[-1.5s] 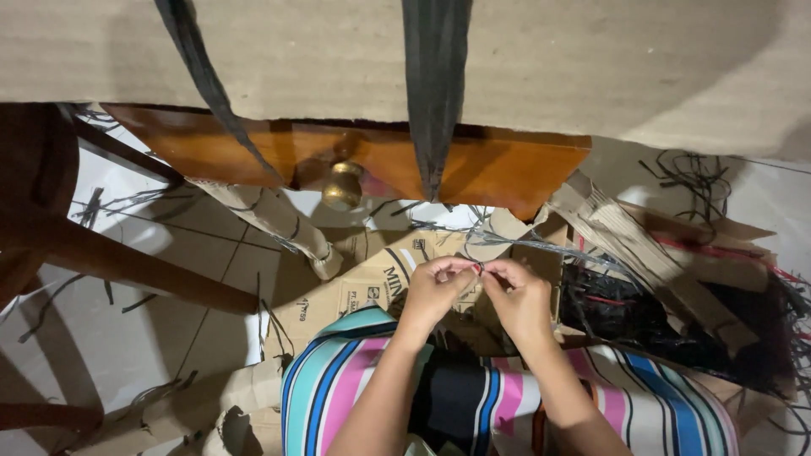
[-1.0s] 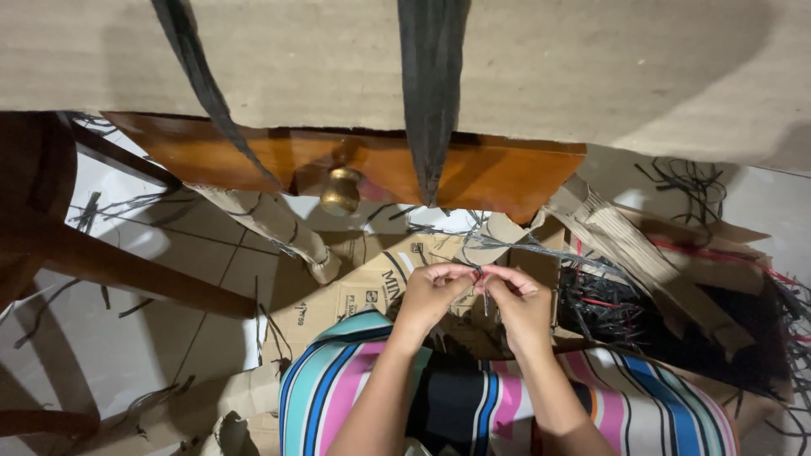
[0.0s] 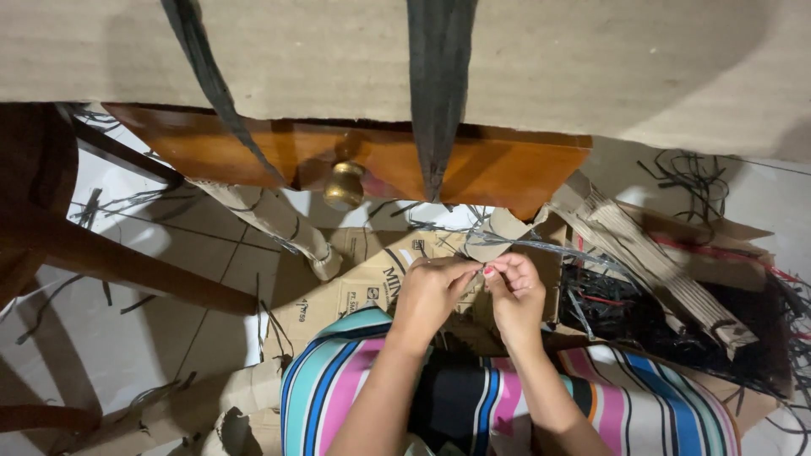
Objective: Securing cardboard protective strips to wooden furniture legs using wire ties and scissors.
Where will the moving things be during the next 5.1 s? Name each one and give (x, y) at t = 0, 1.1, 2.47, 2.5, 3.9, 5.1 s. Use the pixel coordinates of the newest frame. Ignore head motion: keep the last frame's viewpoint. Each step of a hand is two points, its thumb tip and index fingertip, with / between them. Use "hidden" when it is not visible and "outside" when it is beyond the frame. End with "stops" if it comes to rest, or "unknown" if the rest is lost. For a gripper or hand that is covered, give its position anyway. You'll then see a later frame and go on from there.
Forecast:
thin black plastic tie strip: (483, 267) (480, 266) hidden hidden (470, 324) (477, 276)
left hand: (469, 273)/(480, 267) (470, 281)/(465, 273) (545, 400)/(572, 391) (545, 400)/(571, 392) (465, 316)/(466, 327) (451, 265)/(459, 248)
right hand: (488, 269)/(495, 260) (492, 266)/(493, 265) (594, 327)/(590, 318) (589, 326)/(589, 317) (478, 336)/(474, 329) (504, 273)/(505, 276)

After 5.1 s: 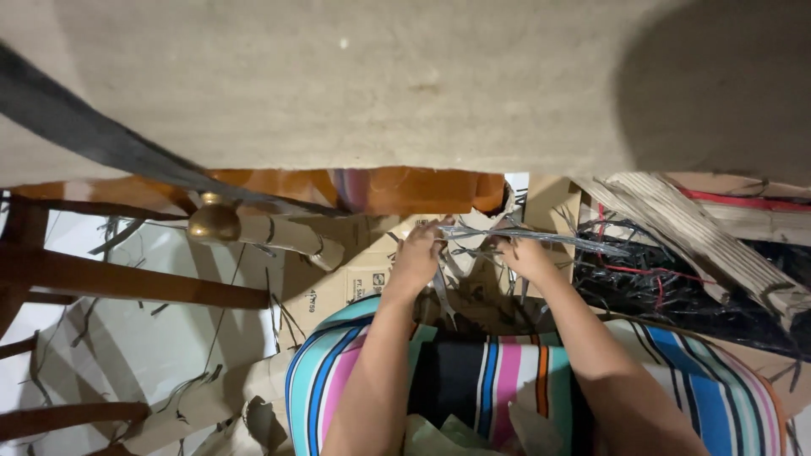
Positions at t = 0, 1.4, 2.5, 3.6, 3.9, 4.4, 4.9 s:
thin black plastic tie strip: (469, 251) (463, 290) (465, 290) (458, 248) (458, 248) (455, 256) (455, 259)
left hand: (437, 242)/(446, 224) (464, 282)/(458, 277) (465, 275)/(462, 271) (430, 254)/(434, 251) (432, 259)/(433, 255) (429, 261)/(429, 263) (428, 266)/(422, 269)
right hand: (501, 246)/(503, 249) (461, 316)/(462, 307) (470, 315)/(461, 306) (479, 258)/(481, 256) (477, 256)/(481, 251) (467, 262)/(474, 258) (477, 261)/(483, 256)

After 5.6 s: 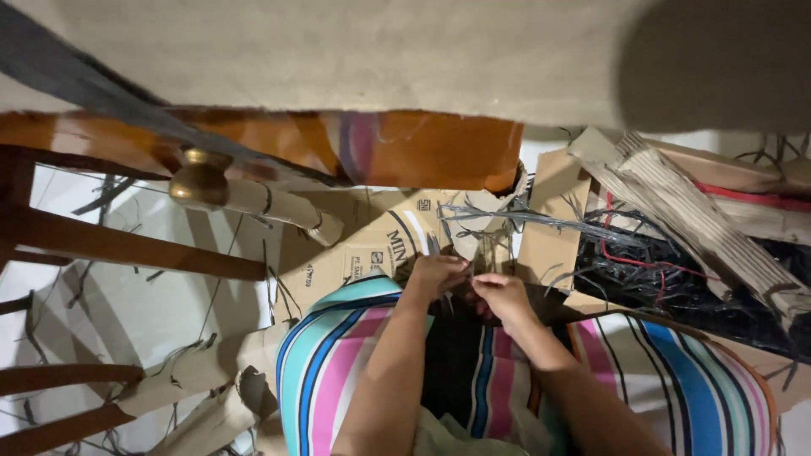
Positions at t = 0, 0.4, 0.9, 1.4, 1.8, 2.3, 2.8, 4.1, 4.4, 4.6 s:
thin black plastic tie strip: (471, 271) (468, 264) (472, 256) (462, 240) (464, 237) (493, 249) (472, 256) (468, 252) stops
left hand: (462, 272)/(463, 263) (473, 250)/(464, 248) (471, 248)/(464, 243) (465, 247)/(461, 244) (464, 250)/(458, 244) (468, 250)/(462, 244) (468, 254)/(464, 247) (462, 260)/(469, 250) (453, 257)/(460, 253) (447, 257)/(456, 259)
right hand: (474, 283)/(473, 279) (466, 272)/(469, 274) (475, 250)/(478, 249) (462, 238)/(468, 233) (466, 238)/(472, 226) (542, 225)/(542, 220) (478, 261)/(477, 256) (470, 249)/(476, 244) (474, 245)/(479, 239) (477, 251)/(480, 246)

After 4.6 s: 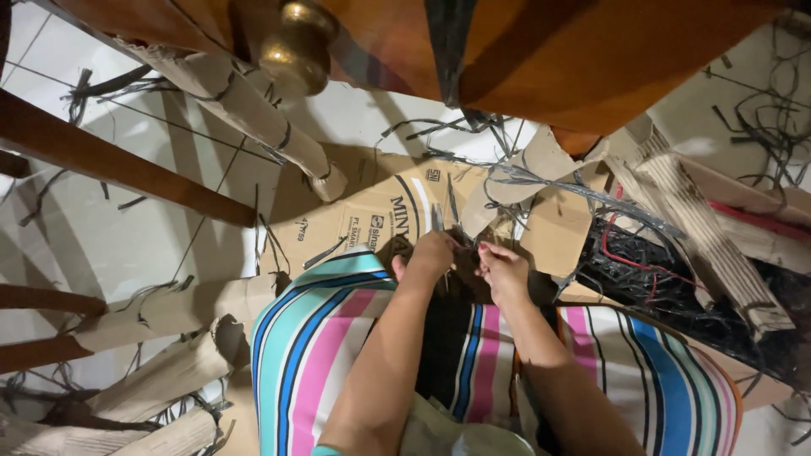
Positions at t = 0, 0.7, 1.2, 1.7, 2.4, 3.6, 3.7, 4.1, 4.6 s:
thin black plastic tie strip: (466, 248) (466, 236) (464, 231) (476, 232) (470, 243) (462, 235) stops
left hand: (449, 249)/(457, 251) (434, 219)/(447, 222) (446, 212)/(445, 212) (464, 236)/(461, 232) (467, 240)/(461, 233) (465, 246)/(458, 244) (465, 245)/(459, 242) (462, 247)/(460, 238) (465, 238)/(458, 236)
right hand: (481, 246)/(484, 241) (491, 240)/(491, 241) (487, 238)/(484, 234) (490, 240)/(485, 238) (474, 246)/(481, 248) (466, 239)/(472, 231) stops

